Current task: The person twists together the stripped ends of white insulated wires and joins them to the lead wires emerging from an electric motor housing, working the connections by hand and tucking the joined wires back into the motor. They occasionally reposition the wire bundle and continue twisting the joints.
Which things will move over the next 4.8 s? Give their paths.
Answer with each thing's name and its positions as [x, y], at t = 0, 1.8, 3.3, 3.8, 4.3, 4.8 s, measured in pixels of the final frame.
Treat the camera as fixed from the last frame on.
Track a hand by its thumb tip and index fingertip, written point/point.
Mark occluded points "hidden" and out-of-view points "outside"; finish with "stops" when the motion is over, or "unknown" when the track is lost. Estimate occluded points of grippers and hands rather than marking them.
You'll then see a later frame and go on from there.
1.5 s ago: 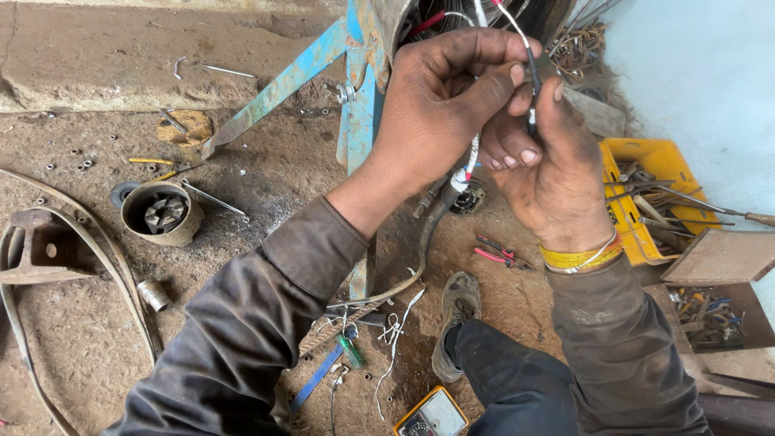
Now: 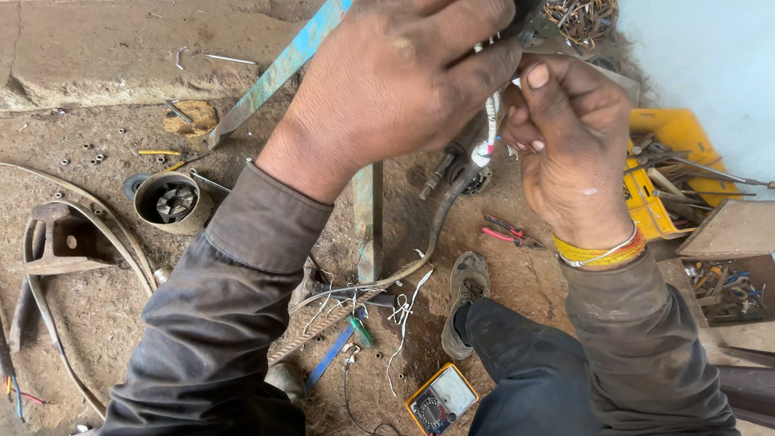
cable with white-wrapped lead wires: [499, 103] [497, 65] [510, 62] [508, 76] [527, 45] [503, 51]
left hand: [465, 85]/[490, 60] outside [472, 43]/[502, 2] [494, 37]/[500, 25] unknown
right hand: [539, 72]/[516, 89] [502, 80]/[514, 52] [551, 51]/[532, 57] [528, 63]/[523, 70] [502, 72]/[511, 76] [510, 63]/[518, 44]

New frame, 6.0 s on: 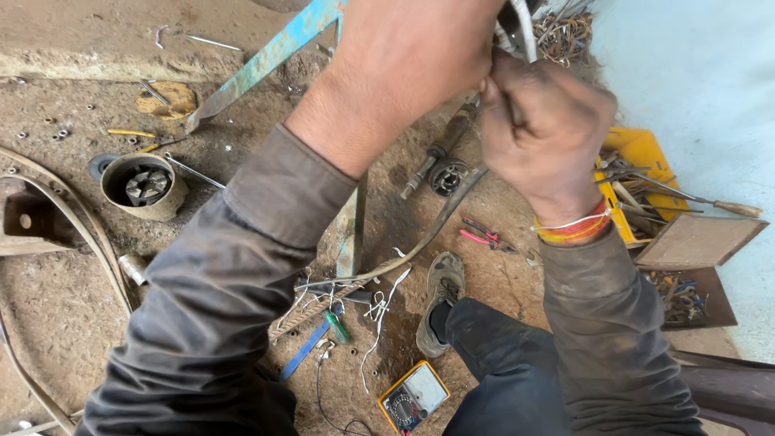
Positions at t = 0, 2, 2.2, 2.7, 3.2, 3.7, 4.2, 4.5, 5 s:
cable with white-wrapped lead wires: [518, 36] [497, 63] [486, 66] [487, 40] [478, 37] [471, 68] [475, 76] stops
right hand: [491, 71]/[494, 61] [512, 92]/[537, 41] [499, 95]/[510, 68] [517, 59]/[495, 58] [505, 67]/[486, 60] [472, 81]/[471, 62] [485, 94]/[482, 63] [494, 90]/[501, 70] [477, 71]/[464, 69]

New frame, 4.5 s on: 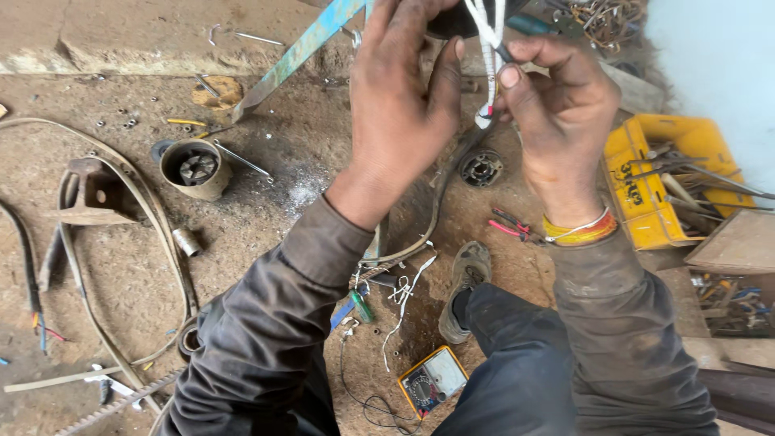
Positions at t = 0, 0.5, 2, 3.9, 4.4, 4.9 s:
cable with white-wrapped lead wires: [494, 53] [494, 52] [470, 64] hidden hidden hidden
left hand: [453, 42]/outside [465, 71]/[475, 28] [448, 65]/[456, 80] unknown
right hand: [512, 69]/[519, 49] [495, 51]/[483, 50] [485, 96]/[512, 29] unknown

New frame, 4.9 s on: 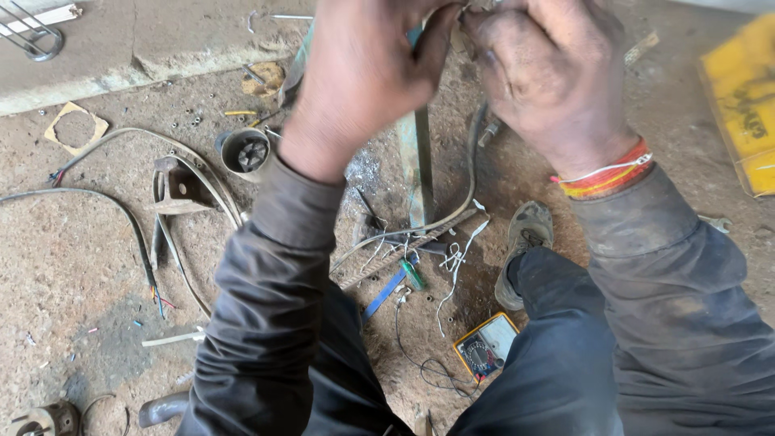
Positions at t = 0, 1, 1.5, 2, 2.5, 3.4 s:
cable with white-wrapped lead wires: hidden [462, 2] [464, 21] [466, 16] [472, 13] [483, 1]
left hand: [442, 19]/[452, 3] outside [473, 22]/outside outside outside/[485, 33] [476, 27]/[481, 2]
right hand: [499, 50]/[487, 42] [495, 24]/[486, 13] [478, 22]/[462, 9] [495, 29]/[500, 25] [476, 78]/[491, 64] [510, 34]/outside

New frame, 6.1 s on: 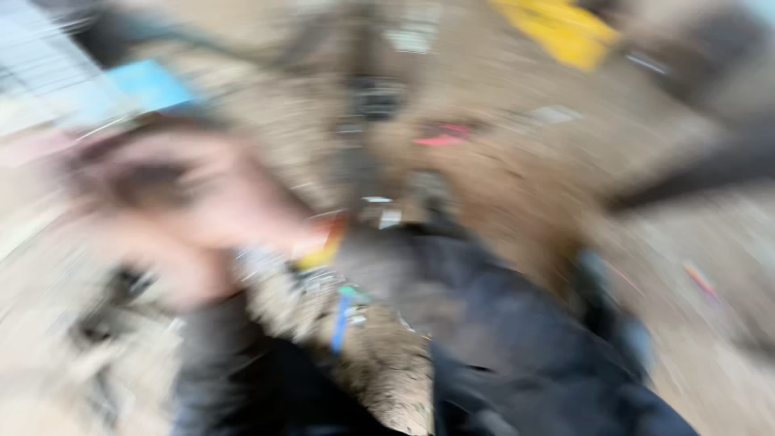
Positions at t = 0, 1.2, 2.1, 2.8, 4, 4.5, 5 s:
left hand: [154, 148]/[168, 135] [100, 116]/[154, 112] [126, 116]/[171, 108] [141, 137]/[152, 131] outside unknown
right hand: outside [141, 134]/[122, 78] [138, 92]/[131, 102] [86, 74]/[102, 77] unknown

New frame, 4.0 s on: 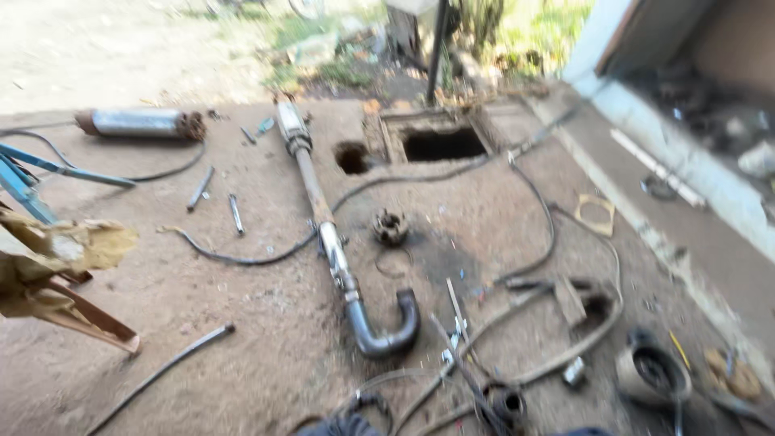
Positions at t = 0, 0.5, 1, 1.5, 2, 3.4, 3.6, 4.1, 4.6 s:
left hand: [483, 363]/[488, 350] [84, 170]/[83, 168] outside outside unknown

